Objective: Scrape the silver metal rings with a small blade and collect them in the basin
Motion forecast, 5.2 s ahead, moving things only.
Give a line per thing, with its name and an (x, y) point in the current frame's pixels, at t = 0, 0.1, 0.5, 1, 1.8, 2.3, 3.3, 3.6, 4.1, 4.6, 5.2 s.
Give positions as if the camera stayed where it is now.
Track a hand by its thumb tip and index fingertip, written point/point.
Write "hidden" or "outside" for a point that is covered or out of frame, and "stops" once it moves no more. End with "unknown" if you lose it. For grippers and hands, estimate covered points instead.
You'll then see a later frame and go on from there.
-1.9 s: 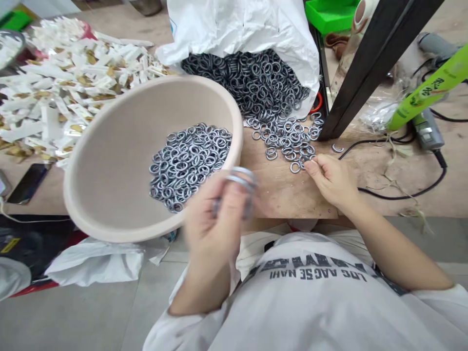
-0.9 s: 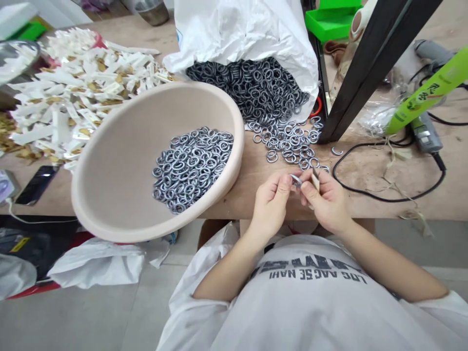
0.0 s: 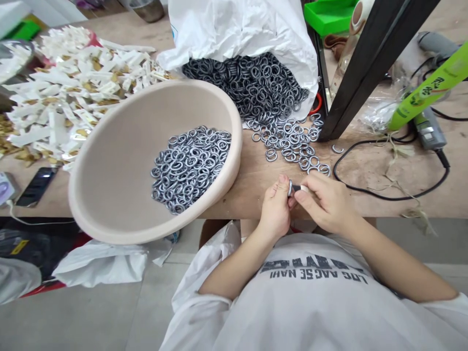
small blade with pale handle: (302, 188) (298, 192) (303, 185) (307, 163) (293, 190) (294, 190) (306, 170) (301, 180) (303, 179) (303, 174) (322, 170)
handful of silver rings: (290, 188) (290, 188) (295, 194) (282, 180) (286, 185) (288, 185) (279, 186) (291, 189) (291, 187) (303, 197) (285, 192)
left hand: (285, 172)/(289, 196) (285, 171)/(288, 193) (291, 177)/(294, 201) (282, 173)/(286, 172) (281, 169)/(284, 190) (282, 171)/(287, 190) (276, 169)/(286, 176) (286, 174)/(293, 195) (291, 172)/(291, 197) (302, 184)/(295, 210) (288, 173)/(292, 182)
right hand: (295, 192)/(301, 196) (294, 197)/(303, 202) (298, 188)/(312, 198) (303, 167)/(306, 170) (289, 195)/(301, 202) (290, 196)/(301, 202) (294, 172)/(301, 181) (287, 184)/(293, 179) (300, 179)/(305, 189) (301, 178)/(314, 192) (306, 172)/(311, 180)

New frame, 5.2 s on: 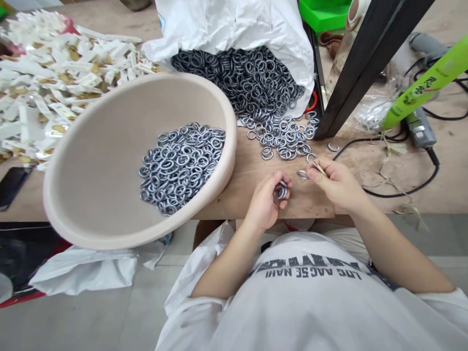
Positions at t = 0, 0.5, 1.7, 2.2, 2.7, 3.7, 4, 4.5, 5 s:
small blade with pale handle: (319, 169) (318, 171) (296, 193) (313, 158) (304, 182) (321, 161) (322, 167) (313, 175) (298, 183)
handful of silver rings: (282, 191) (295, 185) (291, 189) (279, 190) (292, 189) (286, 192) (279, 187) (287, 185) (289, 187)
silver metal ring: (324, 167) (324, 167) (324, 167) (324, 167) (324, 167) hidden hidden (301, 185) hidden
left hand: (284, 172)/(288, 181) (296, 173)/(296, 191) (293, 176)/(288, 200) (284, 171)/(289, 172) (289, 173)/(291, 188) (288, 178)/(287, 197) (282, 171)/(281, 183) (301, 174)/(298, 183) (289, 170)/(291, 187)
right hand: (303, 171)/(307, 178) (302, 175)/(296, 175) (295, 191)/(310, 202) (304, 163)/(307, 167) (293, 184)/(294, 176) (317, 166)/(320, 173) (316, 171)/(320, 170) (299, 172)/(307, 186) (297, 184)/(302, 196)

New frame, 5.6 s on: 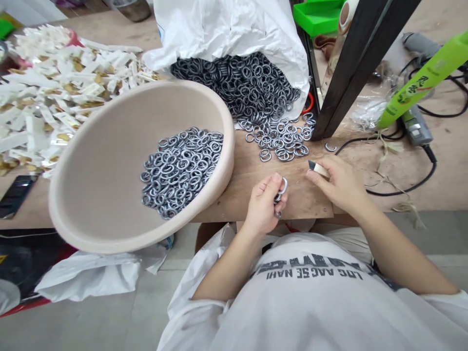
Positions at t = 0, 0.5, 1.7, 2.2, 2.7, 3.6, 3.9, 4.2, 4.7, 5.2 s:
small blade with pale handle: (317, 168) (309, 177) (317, 159) (310, 169) (316, 167) (335, 153) (315, 160) (314, 159) (305, 172) (295, 187)
handful of silver rings: (281, 191) (291, 188) (297, 213) (162, 174) hidden hidden hidden hidden hidden hidden
handful of silver rings: hidden hidden hidden hidden hidden hidden (300, 162) (297, 164) (295, 177) (288, 181)
silver metal ring: hidden hidden hidden hidden hidden (328, 155) (315, 199) (315, 199) (315, 199) hidden
left hand: (284, 177)/(284, 195) (288, 172)/(292, 180) (301, 195)/(297, 214) (180, 169)/(177, 159) (310, 127)/(319, 123) (303, 145)/(299, 149) (304, 163)/(296, 170) (302, 167)/(291, 165) (294, 167)/(292, 181) (285, 166)/(287, 185)
right hand: (307, 174)/(313, 175) (296, 174)/(297, 182) (311, 165)/(319, 178) (302, 171)/(312, 182) (310, 171)/(312, 178) (337, 152)/(321, 159) (299, 162)/(301, 159) (302, 157)/(300, 159) (293, 177)/(291, 172) (296, 192)/(298, 195)

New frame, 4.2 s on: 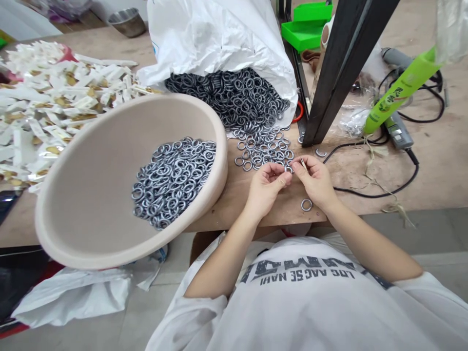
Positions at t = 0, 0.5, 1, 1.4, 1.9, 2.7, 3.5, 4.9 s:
small blade with pale handle: (304, 166) (296, 178) (287, 193) (289, 189) (297, 187) (302, 191) (290, 195) (299, 182)
handful of silver rings: (288, 171) (286, 183) (279, 187) (283, 189) (284, 197) (286, 187) (285, 193) (277, 193)
left hand: (293, 173)/(283, 172) (285, 174)/(284, 187) (276, 174)/(279, 191) (284, 178)/(284, 197) (285, 181)/(284, 198) (281, 183)/(287, 193) (283, 181)/(281, 200) (276, 178)/(279, 197)
right hand: (292, 164)/(291, 166) (284, 184)/(283, 179) (287, 198)/(290, 201) (289, 189)/(295, 197) (285, 187)/(291, 194) (288, 193)/(292, 191) (287, 202)/(299, 208) (287, 185)/(291, 191)

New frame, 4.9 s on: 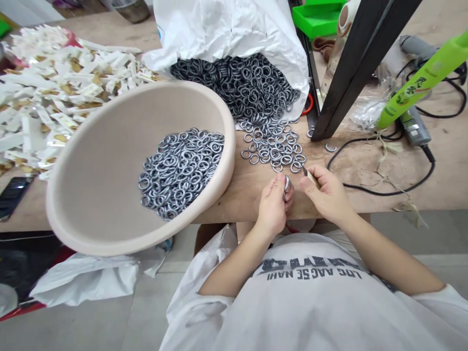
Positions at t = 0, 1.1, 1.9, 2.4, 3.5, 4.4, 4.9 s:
small blade with pale handle: (309, 176) (301, 179) (301, 184) (308, 182) (295, 183) (295, 191) (305, 156)
handful of silver rings: (287, 187) (293, 201) (287, 189) (286, 188) (280, 186) (284, 191) (268, 189)
left hand: (286, 171)/(288, 191) (290, 179)/(293, 196) (286, 174)/(290, 185) (296, 182)/(294, 186) (283, 179)/(280, 188) (292, 189)/(288, 192) (271, 177)/(270, 173)
right hand: (298, 178)/(301, 186) (289, 188)/(296, 189) (288, 188)/(289, 190) (293, 189)/(295, 182) (294, 185)/(305, 194) (294, 191)/(306, 201) (298, 160)/(302, 162)

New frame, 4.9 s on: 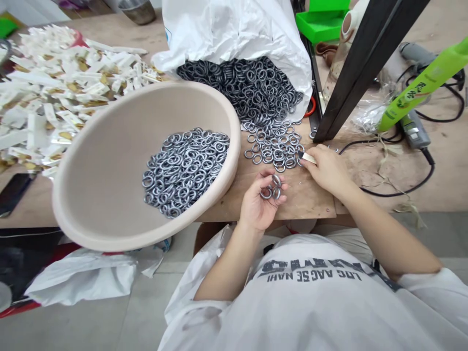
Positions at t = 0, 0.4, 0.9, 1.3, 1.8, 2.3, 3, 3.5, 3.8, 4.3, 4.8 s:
small blade with pale handle: (307, 157) (308, 171) (306, 176) (298, 187) (309, 158) (306, 178) (304, 180) (294, 192) (309, 159) (301, 165) (311, 177)
handful of silver rings: (271, 188) (281, 186) (292, 194) (290, 188) (294, 196) (287, 192) (287, 193) (289, 193) (291, 203) (268, 192) (292, 188)
left hand: (274, 176)/(273, 173) (296, 177)/(295, 176) (291, 177)/(293, 192) (290, 175)/(288, 192) (293, 187)/(294, 205) (281, 171)/(291, 180) (289, 174)/(287, 194) (289, 174)/(287, 194) (290, 183)/(288, 204) (267, 169)/(272, 178) (292, 173)/(293, 187)
right hand: (301, 161)/(304, 163) (291, 172)/(297, 174) (296, 179)/(294, 177) (295, 194)/(302, 201) (303, 162)/(307, 170) (293, 177)/(295, 183) (297, 185)/(297, 188) (291, 201)/(297, 210) (307, 160)/(308, 173) (288, 167)/(289, 174) (299, 176)/(293, 175)

